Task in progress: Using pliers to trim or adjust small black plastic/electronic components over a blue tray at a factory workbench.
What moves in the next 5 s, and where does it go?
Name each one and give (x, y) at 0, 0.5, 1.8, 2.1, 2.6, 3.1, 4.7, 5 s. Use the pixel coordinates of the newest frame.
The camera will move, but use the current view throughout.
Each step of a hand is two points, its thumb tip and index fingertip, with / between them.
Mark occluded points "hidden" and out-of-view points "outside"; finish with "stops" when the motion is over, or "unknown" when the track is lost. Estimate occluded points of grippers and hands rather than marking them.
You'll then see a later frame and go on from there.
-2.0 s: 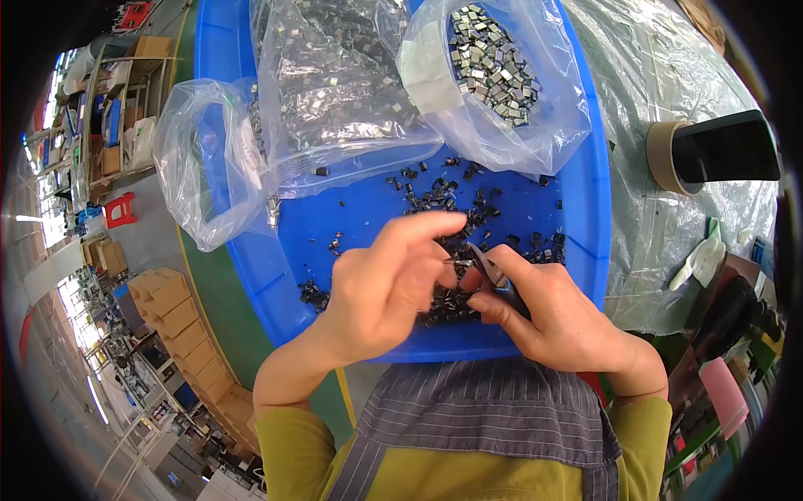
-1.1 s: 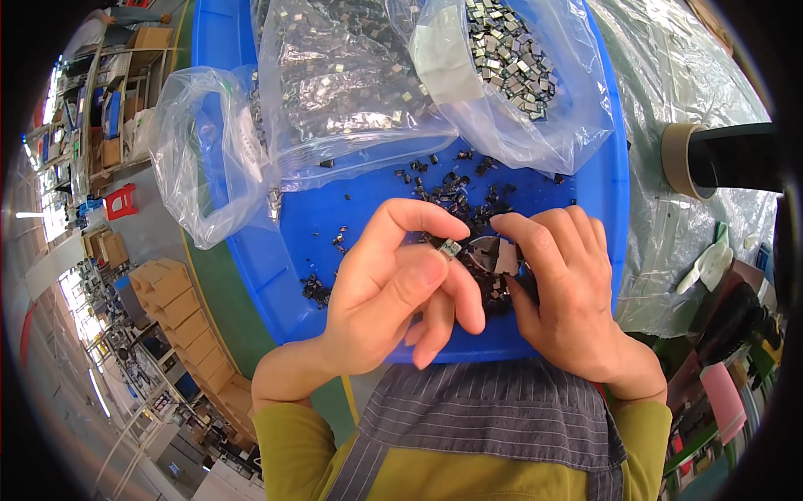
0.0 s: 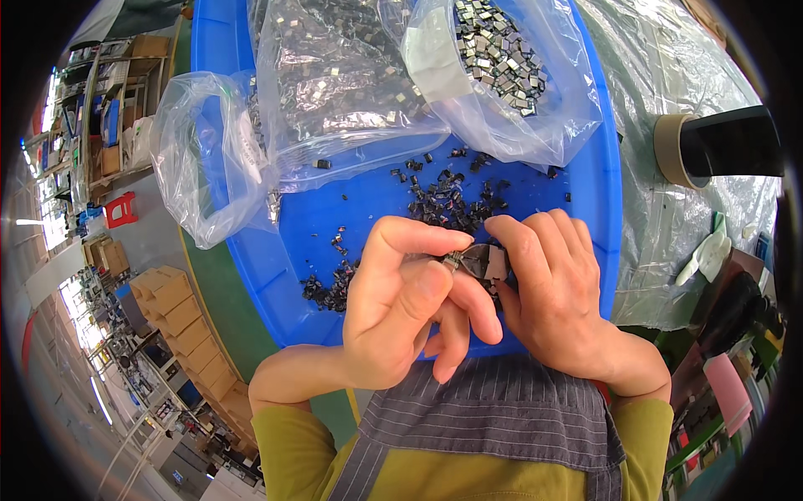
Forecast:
black-handled cutting pliers: (494, 263) (543, 236) (492, 268) (493, 263) (494, 261) (493, 269) (503, 287) (504, 277)
left hand: (422, 261)/(457, 232) (428, 265)/(452, 230) (453, 280)/(452, 234) (444, 275)/(447, 231) (448, 278)/(448, 228) (450, 282)/(456, 237) (432, 261)/(460, 234) (448, 264)/(464, 227)
right hand: (506, 268)/(496, 224) (506, 264)/(506, 237) (513, 281)/(501, 253) (506, 287)/(493, 251) (512, 277)/(496, 230) (508, 282)/(496, 255) (489, 314)/(479, 284) (484, 310)/(479, 277)

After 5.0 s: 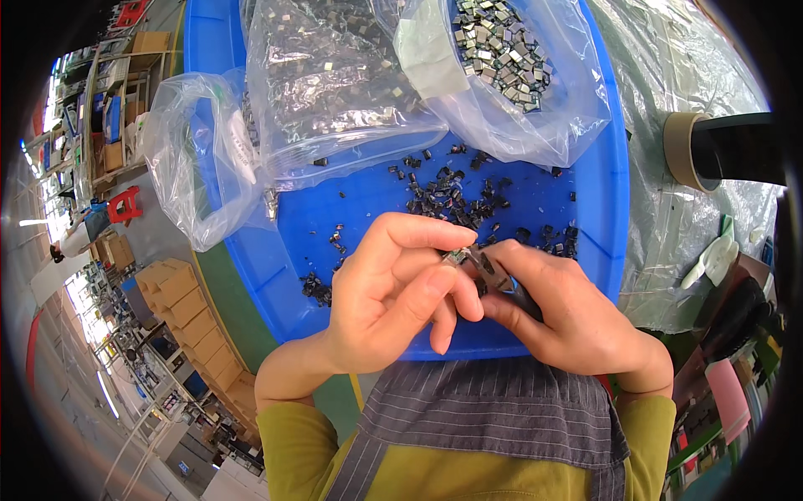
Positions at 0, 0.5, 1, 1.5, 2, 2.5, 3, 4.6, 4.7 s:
black-handled cutting pliers: (503, 281) (498, 268) (503, 302) (502, 297) (506, 286) (514, 280) (510, 317) (520, 322) (521, 323)
small black and metal component: (454, 258) (454, 266) (458, 285) (460, 277) (466, 268) (462, 261) (463, 258) hidden hidden
left hand: (442, 271)/(461, 231) (448, 280)/(457, 226) (443, 290)/(454, 190) (449, 279)/(469, 198) (458, 269)/(455, 255) (440, 264)/(438, 253) (447, 260)/(448, 258) (338, 137)/(332, 127) (339, 138)/(332, 127)
right hand: (482, 314)/(477, 280) (505, 286)/(496, 248) (482, 336)/(474, 316) (483, 332)/(474, 307) (483, 322)/(481, 294) (489, 308)/(490, 281) (522, 317)/(515, 269) (526, 323)/(516, 296) (526, 322)/(516, 295)

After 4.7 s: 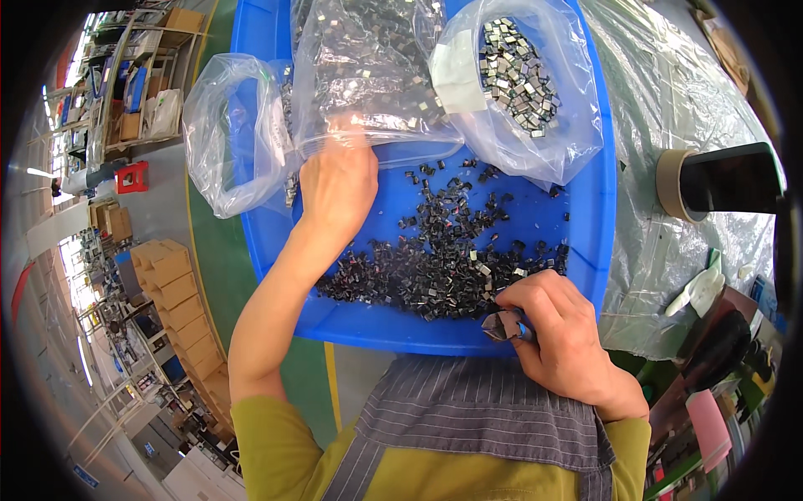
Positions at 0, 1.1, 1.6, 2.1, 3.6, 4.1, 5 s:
black-handled cutting pliers: (511, 326) (506, 244) (514, 252) (509, 248) (542, 246) (525, 262) (487, 273)
small black and metal component: hidden (464, 234) (475, 241) (472, 235) hidden hidden (456, 256)
left hand: (364, 140)/(360, 129) (449, 245)/(441, 212) (464, 254)/(460, 222) (457, 240)/(456, 216) (492, 255)/(508, 218) (479, 269)/(501, 240) (431, 251)/(475, 233)
right hand: (515, 328)/(508, 297) (500, 263)/(493, 217) (494, 277)/(487, 227) (489, 259)/(491, 223) (513, 257)/(515, 221) (489, 268)/(499, 255) (462, 294)/(463, 246)

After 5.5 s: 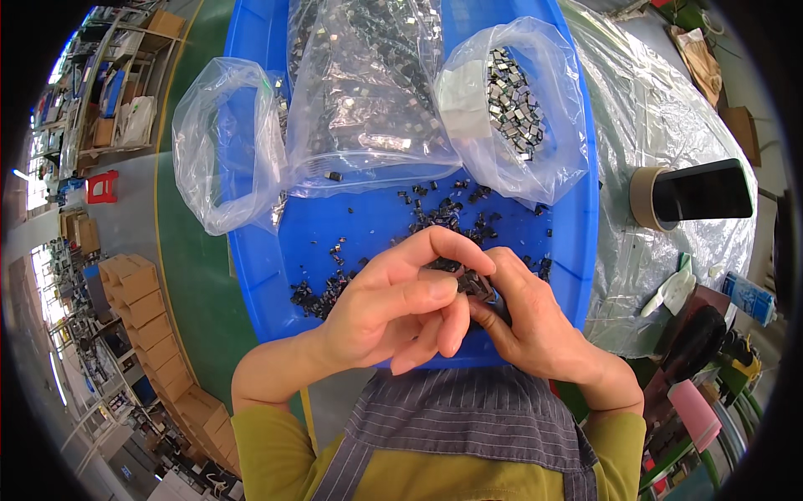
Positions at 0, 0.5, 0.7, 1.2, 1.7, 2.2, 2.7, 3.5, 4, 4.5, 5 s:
black-handled cutting pliers: (486, 292) (488, 296) (487, 301) stops
small black and metal component: (463, 283) (466, 286) (462, 289) (460, 292) (465, 288) (433, 275) (456, 282) (458, 277) (455, 289) stops
left hand: (442, 276)/(483, 260) (448, 281)/(487, 268) (448, 287)/(476, 271) (448, 293)/(471, 267) (452, 295)/(476, 268) (431, 282)/(439, 231) (439, 281)/(441, 262) (447, 274)/(444, 262) (447, 293)/(445, 284) (448, 289)/(439, 284) (452, 292)/(447, 279)
right hand: (463, 309)/(468, 276) (466, 313)/(472, 286) (464, 315)/(473, 292) (463, 322)/(476, 302) (462, 318)/(474, 291) (469, 331)/(473, 309) (465, 327)/(469, 305) (466, 321)/(473, 305) (465, 331)/(466, 309) stops

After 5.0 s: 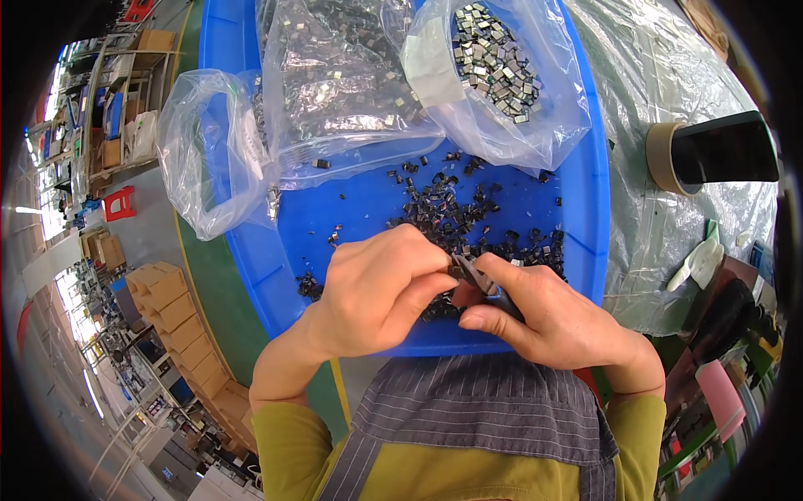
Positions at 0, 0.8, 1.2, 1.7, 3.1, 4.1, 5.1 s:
black-handled cutting pliers: (489, 287) (495, 287) (491, 258) (491, 261) (492, 297) (493, 284) (483, 291)
small black and metal component: (454, 269) (463, 279) (440, 250) (439, 254) (445, 277) (450, 257) (446, 277)
left hand: (447, 276)/(439, 262) (454, 283)/(476, 246) (438, 267)/(441, 218) (433, 271)/(433, 218) (434, 279)/(463, 203) (443, 260)/(461, 240) (434, 278)/(438, 276)
right hand: (464, 317)/(471, 287) (465, 313)/(470, 287) (490, 278)/(485, 246) (501, 282)/(485, 243) (474, 326)/(467, 308) (471, 310)/(473, 288) (472, 322)/(473, 295)

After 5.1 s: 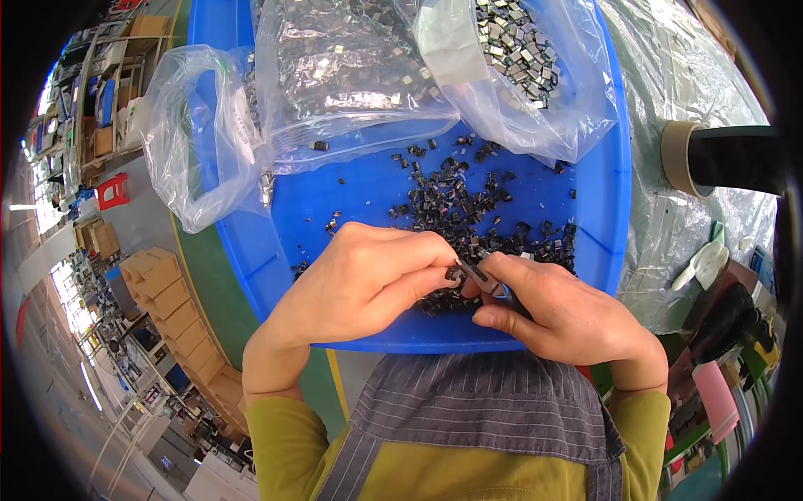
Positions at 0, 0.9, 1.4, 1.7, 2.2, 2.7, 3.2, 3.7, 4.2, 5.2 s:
left hand: (441, 274)/(446, 271) (438, 273)/(448, 260) (443, 276)/(447, 266) (439, 271)/(447, 265) (445, 270)/(449, 265) (441, 274)/(447, 265) (430, 277)/(442, 260) (422, 273)/(438, 269) (416, 246)/(435, 228) (435, 266)/(450, 248)
right hand: (481, 320)/(481, 291) (482, 322)/(478, 286) (484, 323)/(490, 297) (481, 323)/(489, 290) (480, 319)/(486, 290) (484, 319)/(483, 289) (482, 317)/(481, 286) (485, 317)/(496, 285) (479, 314)/(493, 284) (492, 289)/(497, 269)

